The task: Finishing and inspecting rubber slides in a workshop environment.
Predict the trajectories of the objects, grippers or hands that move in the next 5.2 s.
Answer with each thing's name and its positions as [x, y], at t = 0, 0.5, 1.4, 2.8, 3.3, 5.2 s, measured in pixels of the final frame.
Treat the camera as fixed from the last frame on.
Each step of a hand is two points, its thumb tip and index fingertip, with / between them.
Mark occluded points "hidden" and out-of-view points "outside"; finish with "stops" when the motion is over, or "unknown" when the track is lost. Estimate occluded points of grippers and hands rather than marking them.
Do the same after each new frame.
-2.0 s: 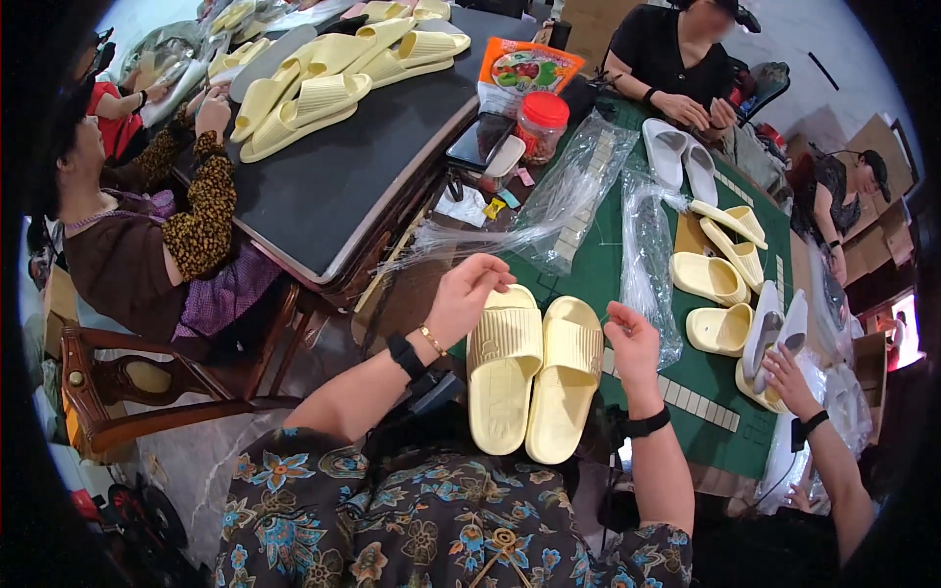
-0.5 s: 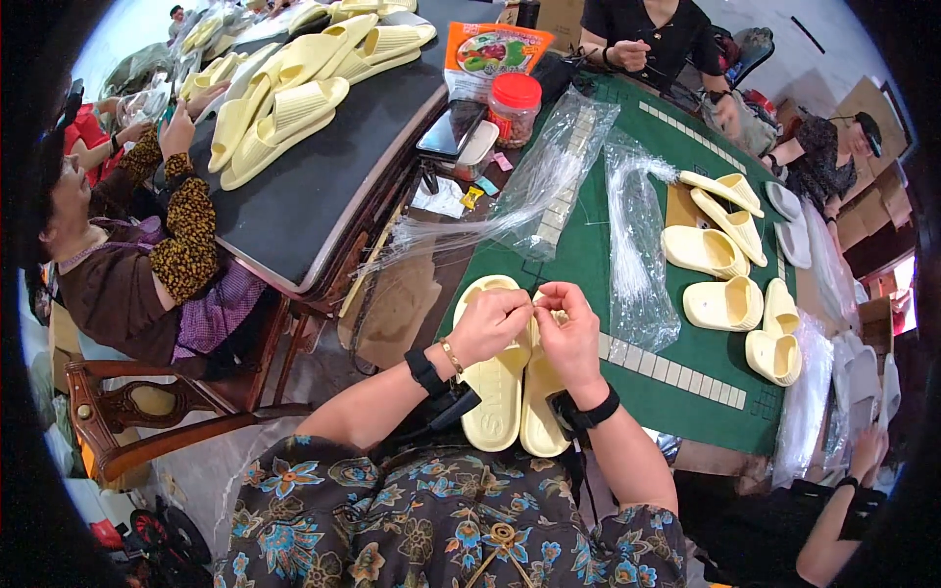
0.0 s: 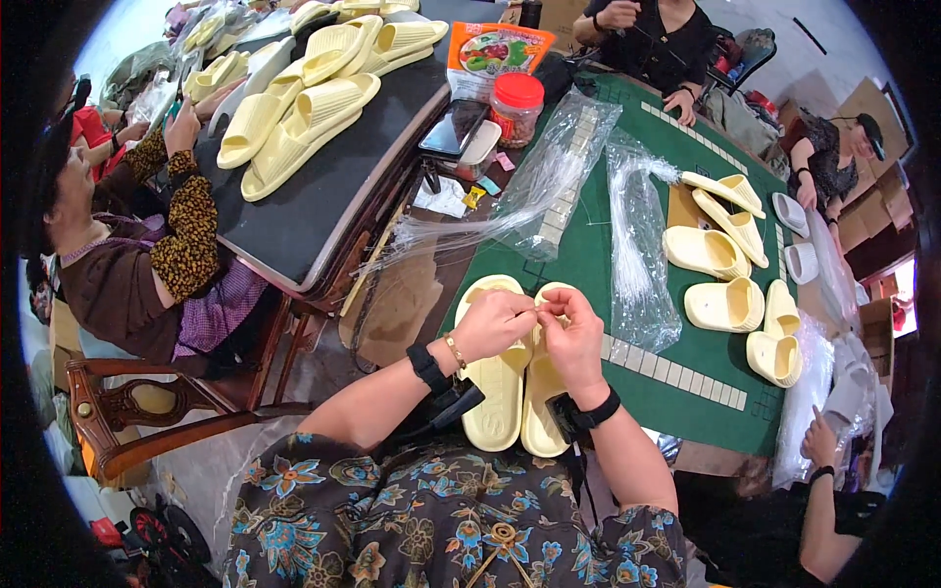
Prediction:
yellow ribbed slide: [493, 367] [490, 362] [653, 323] [737, 288] stops
yellow ribbed slide: [547, 382] [548, 370] [709, 335] [747, 341] stops
yellow ribbed slide: [324, 115] [324, 115] [342, 105] [574, 395] [580, 404] [493, 347]
yellow ribbed slide: [291, 157] [291, 157] [325, 135] [497, 366] [489, 366] [549, 372]
left hand: [530, 315]/[521, 323] [501, 293]/[503, 270] [299, 175]/[301, 132] [503, 426]/[516, 402] [492, 430]/[487, 412] [476, 308]/[472, 302]
right hand: [543, 312]/[546, 295] [558, 312]/[564, 293] [681, 340]/[681, 356] [630, 381]/[621, 369] [651, 387]/[643, 374] [830, 403]/[826, 354]

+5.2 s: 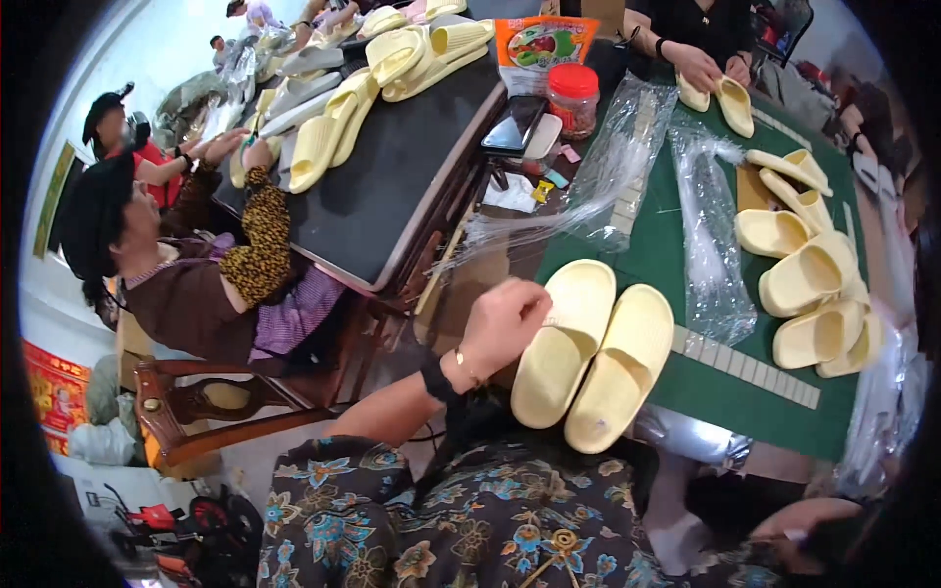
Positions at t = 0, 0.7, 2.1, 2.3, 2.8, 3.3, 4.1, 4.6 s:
thin clear plastic tie: hidden hidden [517, 253] [561, 321] [568, 340] [569, 296] [592, 315] [589, 404]
left hand: [546, 303]/[542, 297] [529, 266]/[526, 257] [511, 258]/[514, 248] [542, 330]/[552, 321] [522, 363]/[541, 349] [521, 287]/[521, 267] [534, 268]/[527, 251] [565, 408]/[566, 392]
right hand: [896, 401]/[895, 344] [883, 365]/[877, 319] [732, 288]/[721, 248] [576, 361]/[576, 303] [600, 357]/[600, 339] [613, 335]/[615, 323] [645, 386]/[646, 381] [605, 426]/[608, 422]

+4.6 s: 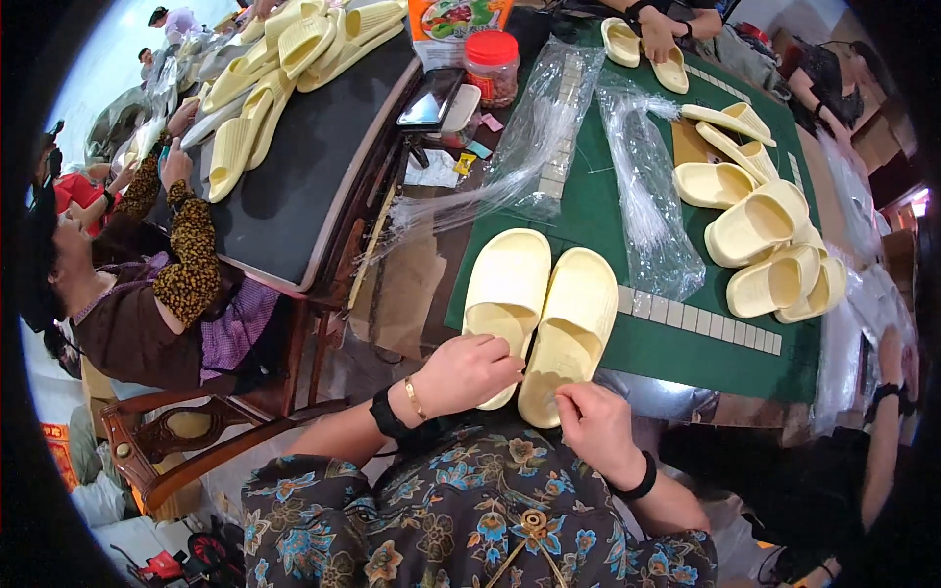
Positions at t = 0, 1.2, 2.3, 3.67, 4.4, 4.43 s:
yellow ribbed slide: [569, 335] [569, 335] [568, 339] [557, 354] stops
thin clear plastic tie: [541, 378] [512, 400] [549, 271] [556, 274] stops
left hand: [517, 385]/[515, 368] [479, 398]/[492, 389] [496, 240]/[493, 228] [544, 273]/[541, 267] [547, 281]/[545, 275] [547, 282]/[545, 275]
right hand: [562, 398]/[564, 393] [523, 433]/[530, 429] [602, 287]/[610, 265] [573, 285]/[570, 279] stops

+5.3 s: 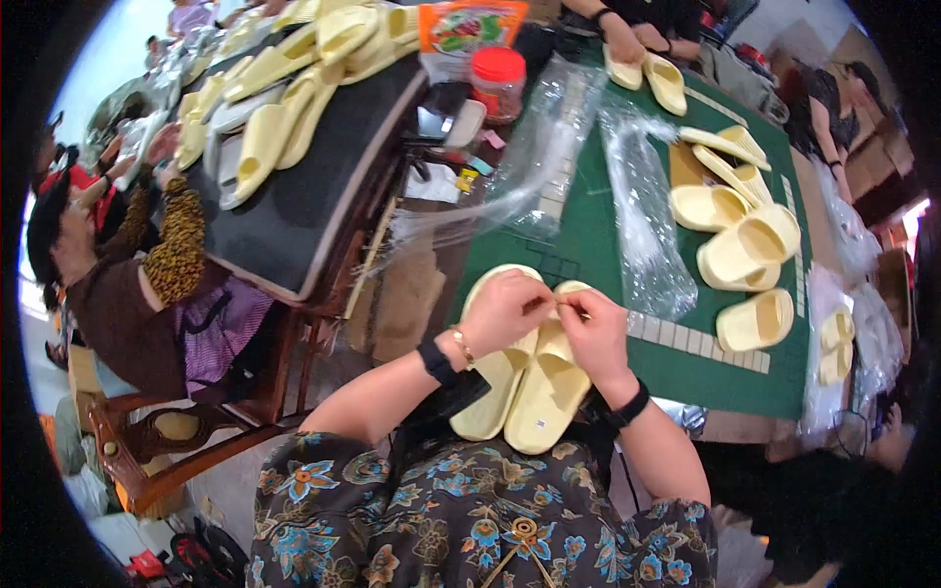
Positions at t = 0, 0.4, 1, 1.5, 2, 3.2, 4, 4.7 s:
yellow ribbed slide: [494, 360] [494, 360] [754, 274] [814, 325] stops
yellow ribbed slide: [551, 375] [563, 373] [789, 280] [806, 303] stops
yellow ribbed slide: [263, 147] [263, 147] [277, 134] [337, 184] [524, 329] [513, 327] [501, 326] [501, 326]
yellow ribbed slide: [306, 112] [306, 112] [320, 103] [405, 102] [582, 389] [616, 333] [572, 351] [573, 351]
left hand: [551, 309]/[549, 301] [325, 172]/[294, 160] [244, 175]/[255, 168] [289, 268]/[291, 246] [464, 293]/[488, 276] [482, 262]/[483, 247] [473, 231]/[469, 222] [423, 150]/[428, 149]
right hand: [567, 306]/[567, 301] [584, 368]/[602, 313] [815, 299]/[827, 289] [759, 314]/[775, 294] [571, 383]/[583, 312] [637, 339]/[633, 328] [598, 382]/[610, 346] [605, 379]/[611, 347]

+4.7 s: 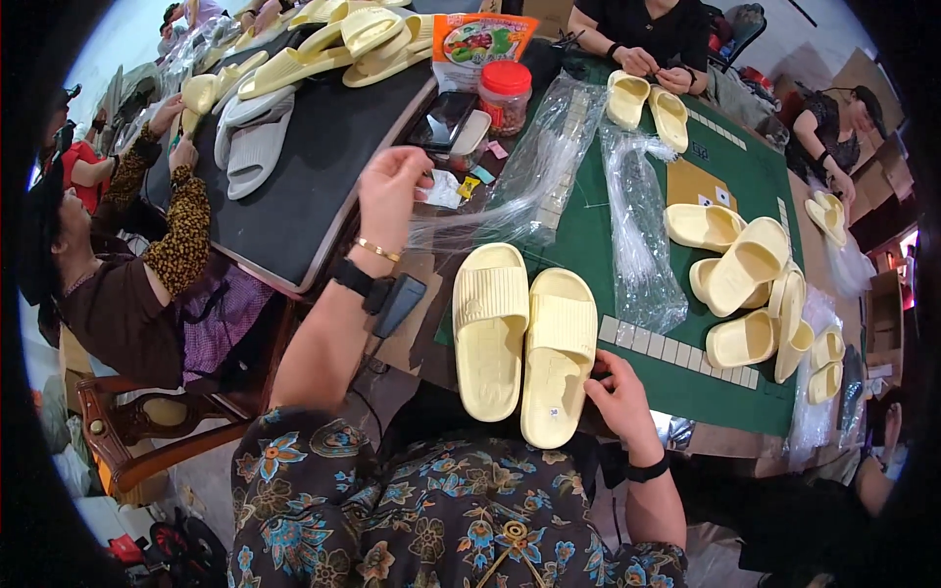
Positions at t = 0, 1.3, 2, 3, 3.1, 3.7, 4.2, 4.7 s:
thin clear plastic tie: [434, 184] [525, 305] [535, 387] [511, 438] [510, 433] [535, 345] [530, 292] [539, 277]
left hand: [420, 156]/[425, 155] [445, 271]/[455, 261] [507, 386]/[520, 364] [474, 466]/[463, 458] [476, 459]/[467, 452] [501, 363]/[503, 349] [463, 256]/[452, 258] [481, 247]/[479, 247]
right hand: [589, 384]/[596, 353] [600, 349]/[598, 355] [551, 414]/[549, 416] [539, 454]/[548, 456] [535, 450]/[546, 453] [566, 375]/[562, 355] [606, 297]/[608, 299] [595, 279]/[599, 285]

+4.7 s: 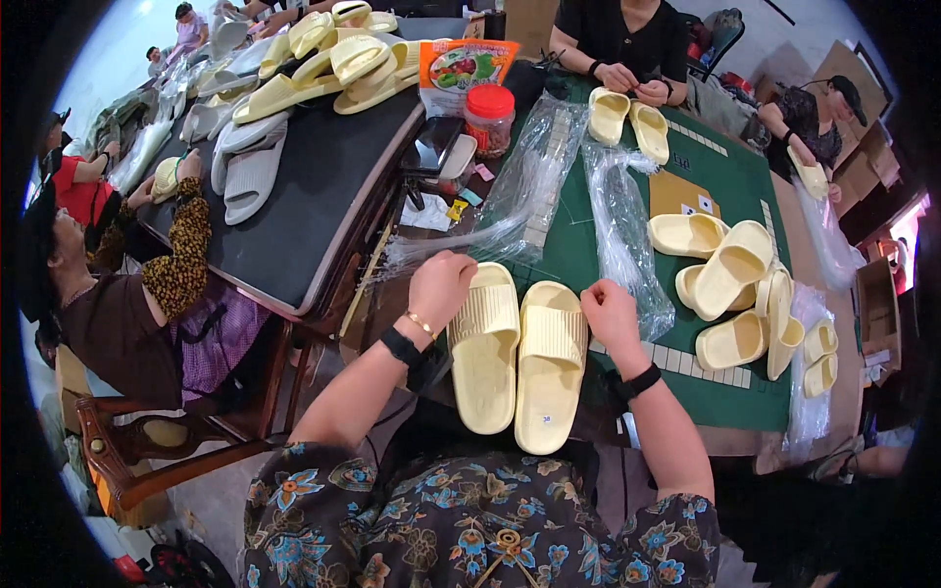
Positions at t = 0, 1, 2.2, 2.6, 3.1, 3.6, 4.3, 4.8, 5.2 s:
yellow ribbed slide: [484, 347] [484, 347] [484, 347] [484, 347] [654, 333] [781, 265] stops
yellow ribbed slide: [550, 366] [550, 366] [550, 366] [553, 377] [724, 317] [796, 257] stops
light gray ribbed slide: [251, 175] [251, 175] [251, 175] [273, 159] [255, 172] [422, 212] [582, 345] [469, 384] [447, 396]
light gray ribbed slide: hidden hidden hidden hidden hidden [386, 376] [535, 395] [535, 395] [527, 401]
left hand: [472, 268]/[470, 268] [520, 299]/[522, 298] [528, 309]/[528, 298] [264, 193]/[252, 194] [238, 217]/[241, 211] [278, 279]/[296, 237] [499, 304]/[491, 268] [434, 330]/[443, 312] [473, 427]/[431, 350]
right hand: [583, 294]/[588, 299] [537, 305]/[537, 300] [543, 305]/[545, 300] [559, 378]/[579, 325] [752, 305]/[773, 280] [732, 316]/[756, 287] [621, 375]/[618, 334] [495, 449]/[482, 403] [538, 417]/[560, 362]

